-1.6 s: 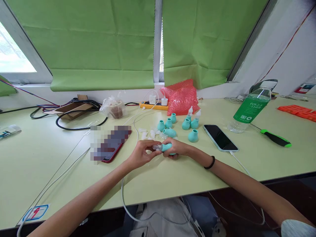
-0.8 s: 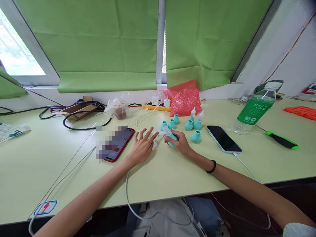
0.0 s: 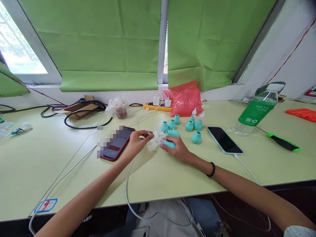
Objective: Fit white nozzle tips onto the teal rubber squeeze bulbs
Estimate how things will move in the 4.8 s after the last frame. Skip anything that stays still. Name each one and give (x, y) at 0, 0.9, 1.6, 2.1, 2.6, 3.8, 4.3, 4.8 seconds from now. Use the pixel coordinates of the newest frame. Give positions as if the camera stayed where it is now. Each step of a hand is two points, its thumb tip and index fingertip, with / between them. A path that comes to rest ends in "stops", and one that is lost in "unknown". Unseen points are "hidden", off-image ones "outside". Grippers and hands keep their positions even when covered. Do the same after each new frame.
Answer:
teal rubber squeeze bulb: (170, 144) (170, 145) (170, 147) (170, 151) (170, 153) (181, 129) stops
clear plastic nozzle collar: (161, 141) (161, 140) (162, 143) (162, 144) (162, 145) (184, 122) stops
white nozzle tip: (154, 135) (156, 136) (157, 140) (157, 141) (157, 142) (185, 117) stops
left hand: (153, 136)/(153, 135) (155, 135)/(156, 139) (157, 137)/(156, 142) (157, 137)/(156, 144) (158, 138)/(156, 144) (149, 146)/(156, 142) (154, 146)/(158, 141) (153, 143)/(155, 141)
right hand: (161, 145)/(161, 145) (162, 145)/(161, 138) (161, 147)/(160, 142) (160, 144)/(160, 149) (160, 143)/(160, 150) (183, 122)/(183, 111) (162, 146)/(157, 142) (166, 141)/(165, 138)

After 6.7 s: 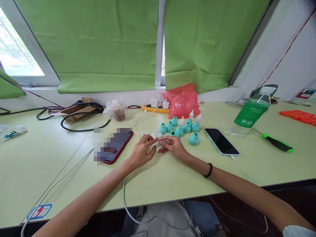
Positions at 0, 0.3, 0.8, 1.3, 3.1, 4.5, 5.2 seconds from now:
teal rubber squeeze bulb: (174, 134) (174, 134) (174, 134) (174, 134) (174, 134) (171, 141) (170, 140)
clear plastic nozzle collar: (160, 142) (159, 145) (158, 146) (159, 144) (154, 138) (156, 144) (159, 144)
right hand: (159, 142)/(159, 141) (160, 141)/(160, 143) (159, 143)/(160, 145) (158, 146)/(160, 142) (160, 149)/(156, 141) (171, 146)/(171, 138) (167, 138)/(168, 137)

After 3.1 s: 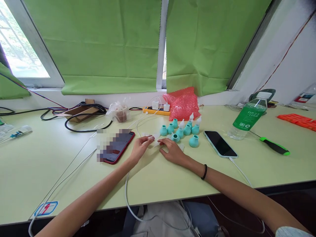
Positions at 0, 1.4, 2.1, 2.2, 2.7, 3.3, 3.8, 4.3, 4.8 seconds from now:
teal rubber squeeze bulb: (175, 138) (172, 143) (171, 141) (171, 142) (169, 144) (169, 147) (170, 144) (170, 143) (172, 142)
clear plastic nozzle collar: (155, 140) (158, 146) (160, 146) (159, 146) (158, 148) (158, 146) (157, 146) (160, 144) (166, 134)
right hand: (161, 150)/(157, 143) (172, 147)/(172, 140) (168, 140)/(169, 139) (168, 140)/(169, 138) (162, 152)/(167, 141) (162, 151)/(163, 143) (163, 150)/(164, 144) (166, 142)/(164, 141) (170, 138)/(170, 134)

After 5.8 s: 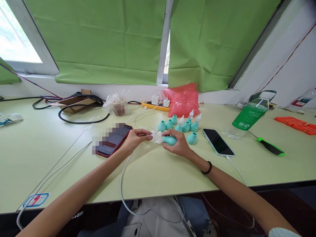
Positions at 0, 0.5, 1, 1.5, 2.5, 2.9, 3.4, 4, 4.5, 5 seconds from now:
teal rubber squeeze bulb: (170, 140) (170, 142) (170, 142) (170, 142) (167, 152) (168, 156) (187, 128) (183, 135) stops
clear plastic nozzle collar: (159, 138) (159, 139) (158, 138) (159, 141) (159, 144) (160, 145) (185, 120) (188, 123) hidden hidden
white nozzle tip: (154, 136) (154, 137) (153, 138) (154, 141) (154, 140) (157, 140) (183, 117) (190, 119) hidden hidden
left hand: (152, 138)/(151, 134) (152, 137)/(154, 134) (151, 138)/(155, 139) (154, 142)/(157, 142) (153, 135)/(152, 145) (154, 137)/(157, 144) (147, 139)/(150, 132) (144, 139)/(149, 136) (147, 140)/(152, 135) (149, 141)/(154, 136)
right hand: (165, 143)/(162, 137) (164, 143)/(161, 137) (162, 144)/(160, 137) (163, 144)/(160, 141) (159, 143)/(157, 147) (161, 147)/(158, 146) (183, 122)/(185, 124) (185, 121)/(185, 121) (180, 121)/(184, 115) (181, 119)/(186, 128)

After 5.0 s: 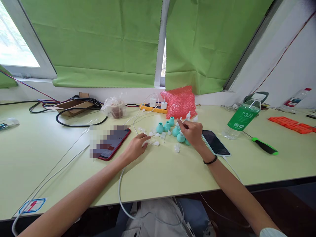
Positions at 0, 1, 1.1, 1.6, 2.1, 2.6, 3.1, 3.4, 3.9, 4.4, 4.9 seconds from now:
left hand: (147, 143)/(152, 139) (145, 144)/(153, 138) (145, 145)/(153, 139) (144, 145)/(153, 139) (154, 147)/(151, 148) (154, 146)/(153, 150) (153, 150)/(156, 145) (154, 150)/(155, 148) (154, 146)/(155, 143) stops
right hand: (179, 121)/(183, 130) (161, 142)/(157, 136) (157, 148)/(152, 142) (161, 146)/(157, 143) (166, 142)/(161, 140) (161, 144)/(157, 142) (158, 146)/(155, 147) (158, 147)/(154, 147) (158, 143)/(156, 141) stops

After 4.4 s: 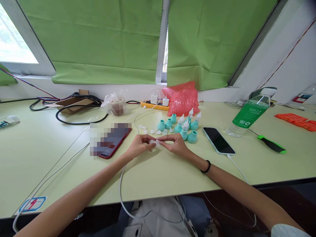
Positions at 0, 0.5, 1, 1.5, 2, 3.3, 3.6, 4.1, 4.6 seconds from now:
teal rubber squeeze bulb: (192, 137) (192, 137) (192, 137) (192, 137) (192, 137) (192, 137) (192, 137) (187, 141) (161, 142)
clear plastic nozzle collar: (156, 143) (155, 143) (155, 142) (154, 143) (156, 141) (150, 140) (153, 142) (152, 139) (149, 135)
left hand: (158, 145)/(157, 142) (156, 144)/(158, 142) (157, 144)/(157, 142) (156, 145)/(157, 143) (157, 146)/(158, 141) (157, 139)/(153, 142) (155, 140)/(150, 140) (153, 137)/(148, 138) (150, 133)/(151, 136)
right hand: (160, 143)/(157, 140) (161, 143)/(157, 141) (161, 145)/(157, 146) (160, 147)/(156, 146) (157, 146)/(156, 139) (165, 142)/(164, 134) (193, 131)/(198, 123) (188, 147)/(184, 140) (161, 147)/(158, 139)

